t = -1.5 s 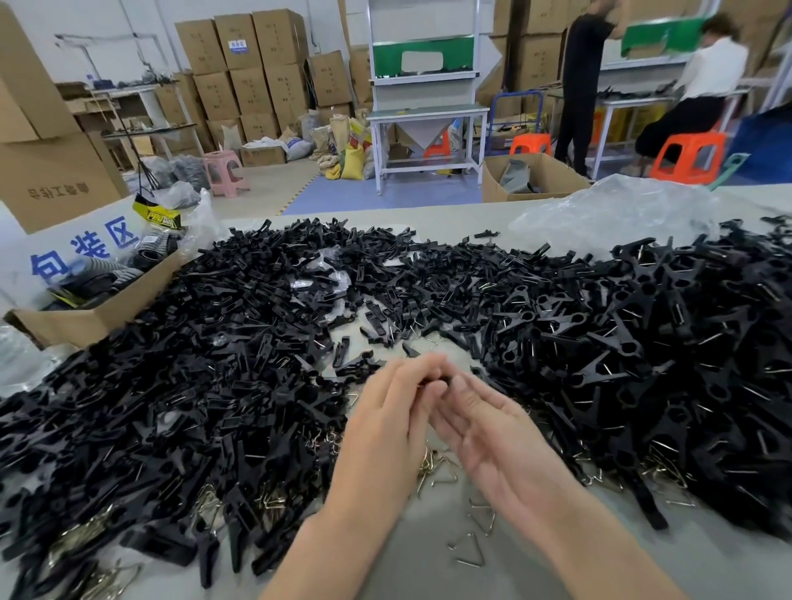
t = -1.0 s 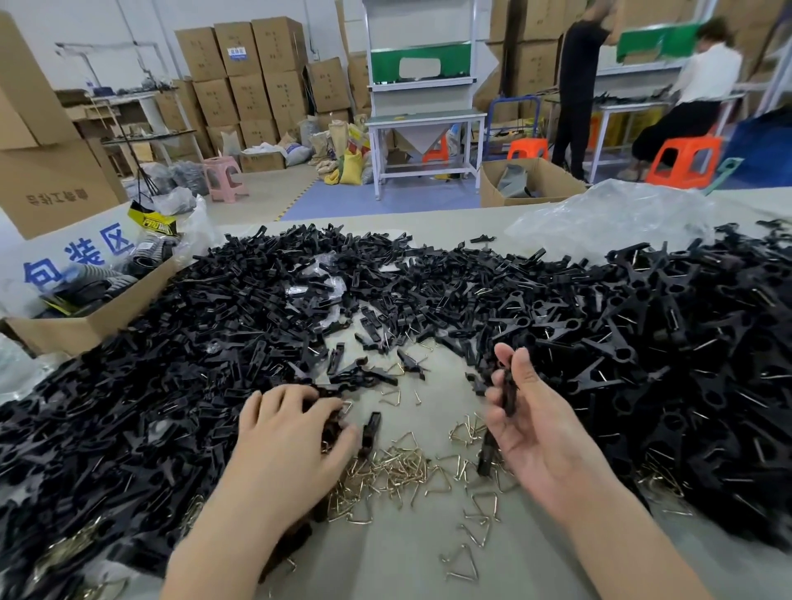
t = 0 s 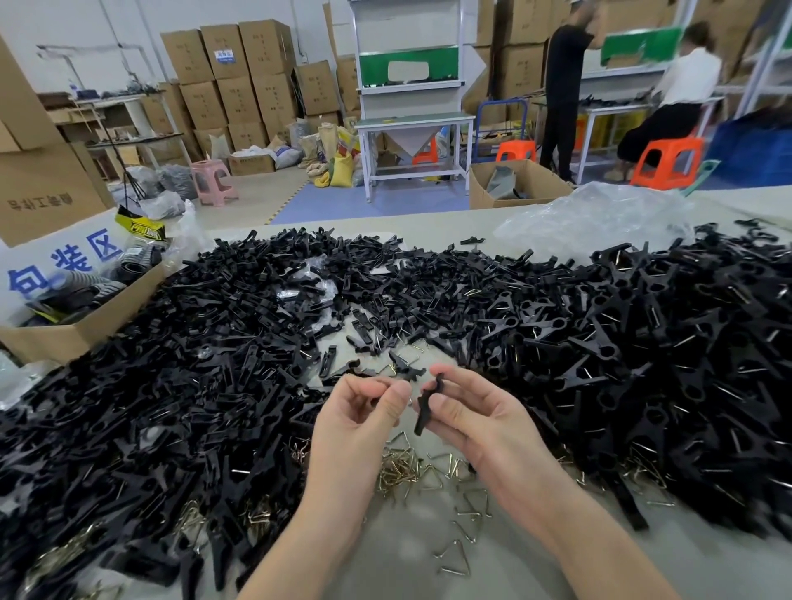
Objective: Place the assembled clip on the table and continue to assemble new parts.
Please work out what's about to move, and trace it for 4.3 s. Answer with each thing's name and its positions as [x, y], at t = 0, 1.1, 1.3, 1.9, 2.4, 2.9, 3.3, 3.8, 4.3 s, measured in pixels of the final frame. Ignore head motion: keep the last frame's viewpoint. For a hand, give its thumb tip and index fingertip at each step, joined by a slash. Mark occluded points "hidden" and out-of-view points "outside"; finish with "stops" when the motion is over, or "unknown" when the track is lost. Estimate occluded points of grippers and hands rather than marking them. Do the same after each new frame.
black plastic clip half: [428, 403] [429, 406] [429, 405] [431, 405] [431, 411] [459, 388] [456, 388] [448, 393] [445, 397]
black plastic clip half: [375, 401] [419, 397] [418, 397] [420, 396] [424, 401] [452, 377] [450, 375] [442, 383] [439, 385]
left hand: [406, 388]/[393, 395] [408, 396]/[423, 385] [406, 393]/[420, 384] [406, 393]/[420, 386] [411, 401]/[428, 394] [428, 449]/[422, 435] [394, 413]/[413, 398] [391, 403]/[399, 381] [359, 428]/[409, 368]
right hand: [431, 402]/[425, 368] [428, 406]/[427, 367] [429, 408]/[426, 368] [431, 407]/[428, 365] [429, 410]/[426, 369] [461, 382]/[459, 366] [461, 379]/[460, 363] [451, 387]/[450, 368] [451, 390]/[448, 367]

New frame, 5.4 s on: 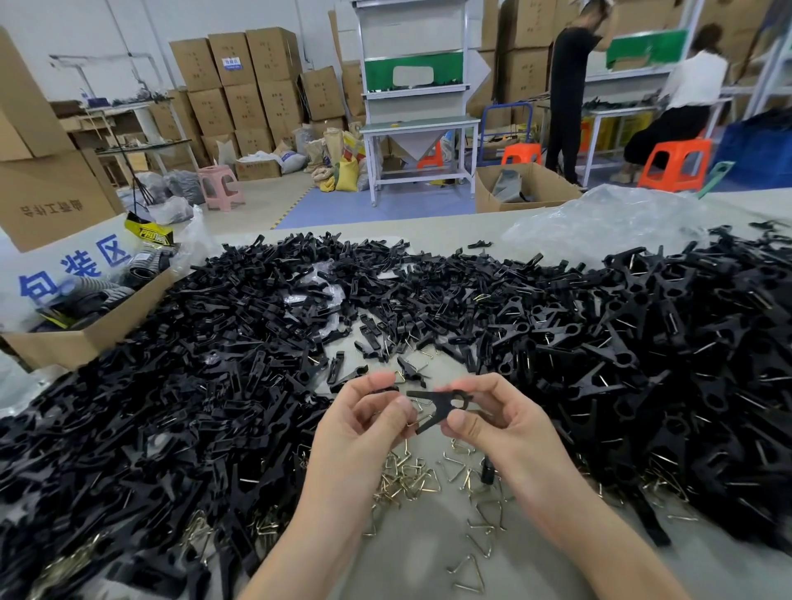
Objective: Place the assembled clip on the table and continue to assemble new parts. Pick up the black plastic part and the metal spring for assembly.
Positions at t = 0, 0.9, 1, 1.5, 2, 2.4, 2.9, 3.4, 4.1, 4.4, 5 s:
black plastic clip half: [443, 409] [443, 411] [440, 415] [419, 453] [422, 445] hidden hidden hidden hidden hidden hidden
black plastic clip half: [437, 397] [436, 397] [434, 403] [395, 448] [396, 436] hidden hidden hidden hidden hidden hidden
metal wire spring: [417, 409] [428, 409] [430, 419] hidden hidden hidden hidden hidden hidden hidden hidden
black plastic clip half: hidden hidden hidden hidden hidden hidden [384, 384] [451, 416] [435, 404] [444, 398] [457, 388]
black plastic clip half: hidden hidden hidden hidden hidden hidden hidden hidden [410, 418] [412, 407] [420, 395]
black plastic clip half: hidden hidden hidden hidden hidden hidden hidden hidden hidden [466, 466] [449, 501]
left hand: [405, 401]/[398, 379] [428, 408]/[415, 386] [441, 406]/[433, 392] [431, 413]/[452, 469] [432, 417]/[423, 490] [446, 414]/[477, 450] [374, 381]/[377, 365] [435, 425]/[447, 393] [434, 424]/[427, 379] [425, 415]/[426, 395] [415, 401]/[435, 374]
right hand: [445, 420]/[445, 391] [448, 419]/[446, 392] [448, 421]/[440, 396] [430, 436]/[396, 425] [428, 435]/[397, 436] [576, 294]/[506, 296] [477, 390]/[456, 383] [433, 418]/[422, 408] [441, 399]/[419, 404] [456, 392]/[425, 406] [472, 383]/[446, 372]

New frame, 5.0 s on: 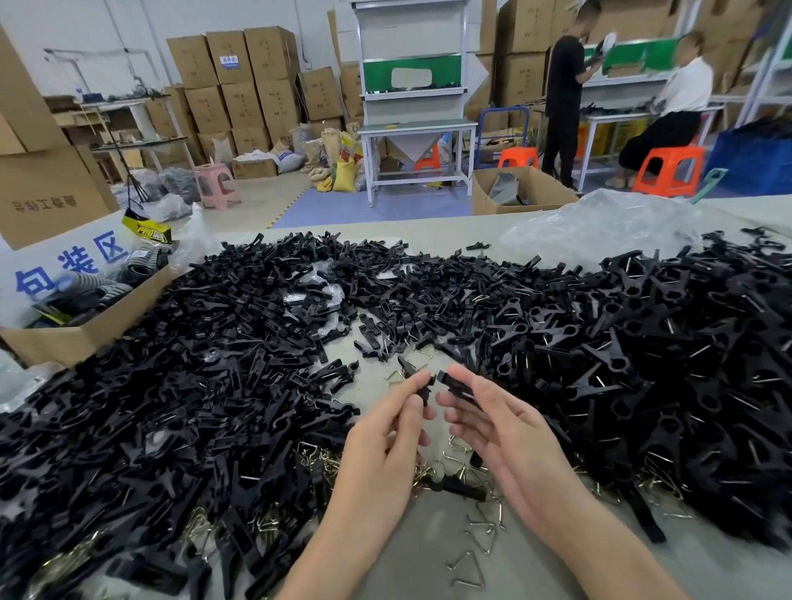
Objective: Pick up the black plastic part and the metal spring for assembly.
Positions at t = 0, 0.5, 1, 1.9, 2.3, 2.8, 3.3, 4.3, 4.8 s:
black plastic clip half: [458, 387] [442, 395] [451, 406] [448, 417] [469, 394] [464, 399] [461, 399] [448, 421] [409, 444]
black plastic clip half: [422, 393] [422, 388] [437, 395] [441, 403] [462, 382] [458, 385] [453, 386] [442, 410] [388, 439]
metal wire spring: hidden hidden hidden hidden hidden hidden [399, 413] [442, 430] hidden
left hand: [417, 399]/[437, 372] [420, 398]/[425, 384] [430, 406]/[441, 392] [432, 413]/[448, 400] [411, 445]/[414, 426] [405, 435]/[408, 435] [389, 403]/[411, 404] [445, 418]/[447, 404] [432, 413]/[433, 483]
right hand: [473, 382]/[447, 371] [454, 407]/[442, 384] [453, 402]/[441, 385] [452, 415]/[445, 370] [478, 396]/[471, 374] [471, 394]/[467, 376] [470, 399]/[463, 376] [445, 414]/[425, 399] [424, 439]/[394, 430]

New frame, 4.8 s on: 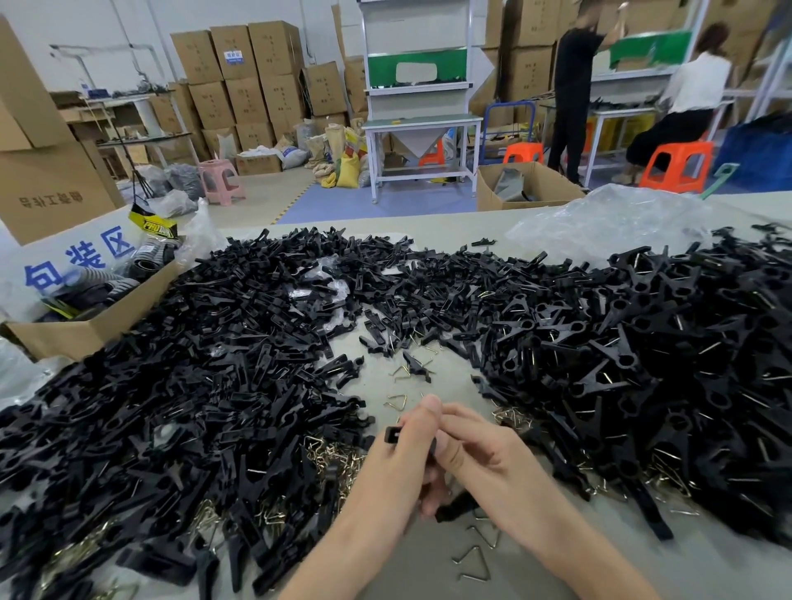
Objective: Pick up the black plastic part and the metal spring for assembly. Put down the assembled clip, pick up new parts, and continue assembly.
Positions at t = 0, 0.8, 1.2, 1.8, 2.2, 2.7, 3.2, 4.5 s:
black plastic clip half: [455, 507] [455, 507] [443, 482] [420, 459] [407, 447] [437, 406] [444, 416] [443, 419]
black plastic clip half: hidden hidden hidden hidden [394, 393] [425, 393] [427, 389] [434, 400]
left hand: [438, 408]/[439, 479] [445, 413]/[471, 418] [349, 434]/[326, 422] [366, 425]/[362, 420] [390, 407]/[392, 394] [422, 402]/[438, 389] [422, 402]/[440, 386] [424, 401]/[444, 395]
right hand: [430, 435]/[400, 426] [574, 323]/[539, 303] [400, 476]/[390, 422] [416, 447]/[400, 424] [411, 450]/[404, 434] [432, 423]/[430, 407] [451, 407]/[448, 364] [443, 406]/[434, 373]

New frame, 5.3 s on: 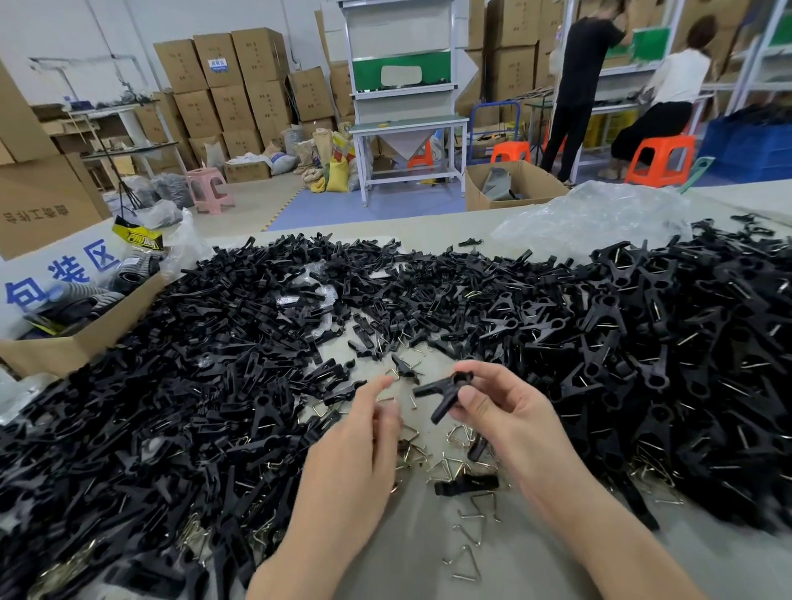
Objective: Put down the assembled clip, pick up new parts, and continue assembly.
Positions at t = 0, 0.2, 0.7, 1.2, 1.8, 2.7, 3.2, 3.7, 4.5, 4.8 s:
black plastic clip half: [450, 398] [463, 387] [458, 389] [451, 394] [435, 412] [423, 408] [434, 400] [429, 403] [421, 433] [412, 448]
black plastic clip half: [439, 386] [454, 374] [451, 377] [443, 382] [426, 397] [419, 394] [427, 386] [424, 388] [391, 424] [378, 430]
metal wire spring: hidden hidden hidden [385, 402] [415, 414] [407, 404] [412, 394] [411, 399] hidden hidden
left hand: [396, 409]/[404, 377] [425, 452]/[416, 429] [402, 434]/[394, 449] [376, 393]/[387, 403] [412, 410]/[404, 376] [396, 397]/[390, 382] [399, 395]/[394, 370] [400, 399]/[392, 384] [421, 414]/[449, 436] [425, 405]/[432, 460]
right hand: [459, 391]/[450, 366] [475, 385]/[467, 361] [471, 388]/[465, 365] [465, 393]/[458, 368] [445, 405]/[436, 380] [438, 417]/[437, 392] [445, 411]/[445, 386] [437, 416]/[445, 391] [420, 425]/[406, 413] [409, 441]/[393, 434]

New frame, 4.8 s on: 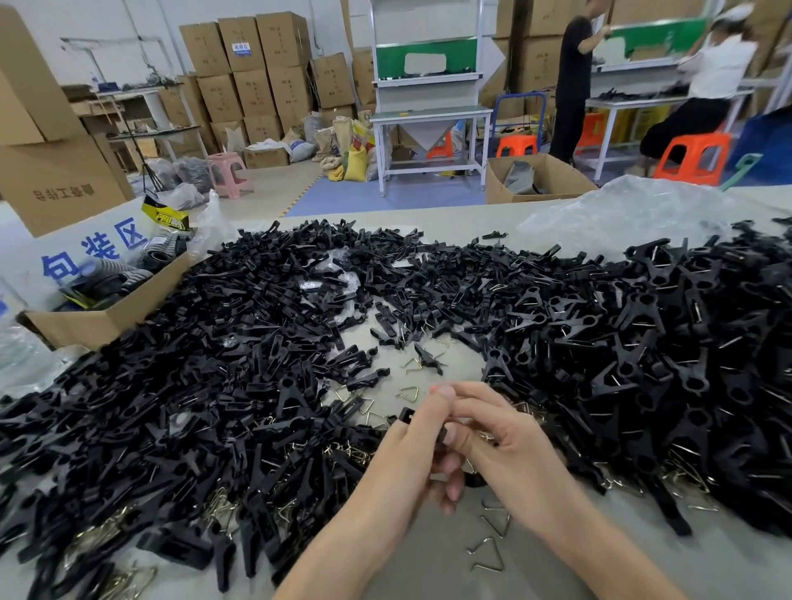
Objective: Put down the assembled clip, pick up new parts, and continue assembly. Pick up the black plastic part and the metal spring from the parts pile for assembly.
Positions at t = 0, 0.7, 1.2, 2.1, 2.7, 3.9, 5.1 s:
black plastic clip half: [441, 435] [451, 461] hidden hidden hidden hidden hidden
black plastic clip half: [407, 416] [426, 433] hidden hidden hidden hidden hidden
pile of assembled black clips: [666, 367] [666, 367] [666, 367] outside outside [715, 375] [715, 375]
black plastic clip half: hidden hidden hidden hidden hidden [456, 429] [494, 409]
black plastic clip half: hidden hidden hidden hidden hidden [342, 367] [480, 398]
left hand: [457, 394]/[460, 449] [467, 414]/[451, 480] [553, 554]/[534, 469] [531, 379]/[548, 348] [456, 407]/[473, 388] [360, 366]/[341, 367] [465, 392]/[484, 391]
right hand: [438, 429]/[422, 421] [435, 471]/[420, 432] [629, 317]/[608, 323] [652, 387]/[616, 366] [583, 477]/[578, 401] [440, 440]/[434, 422] [492, 415]/[489, 378]

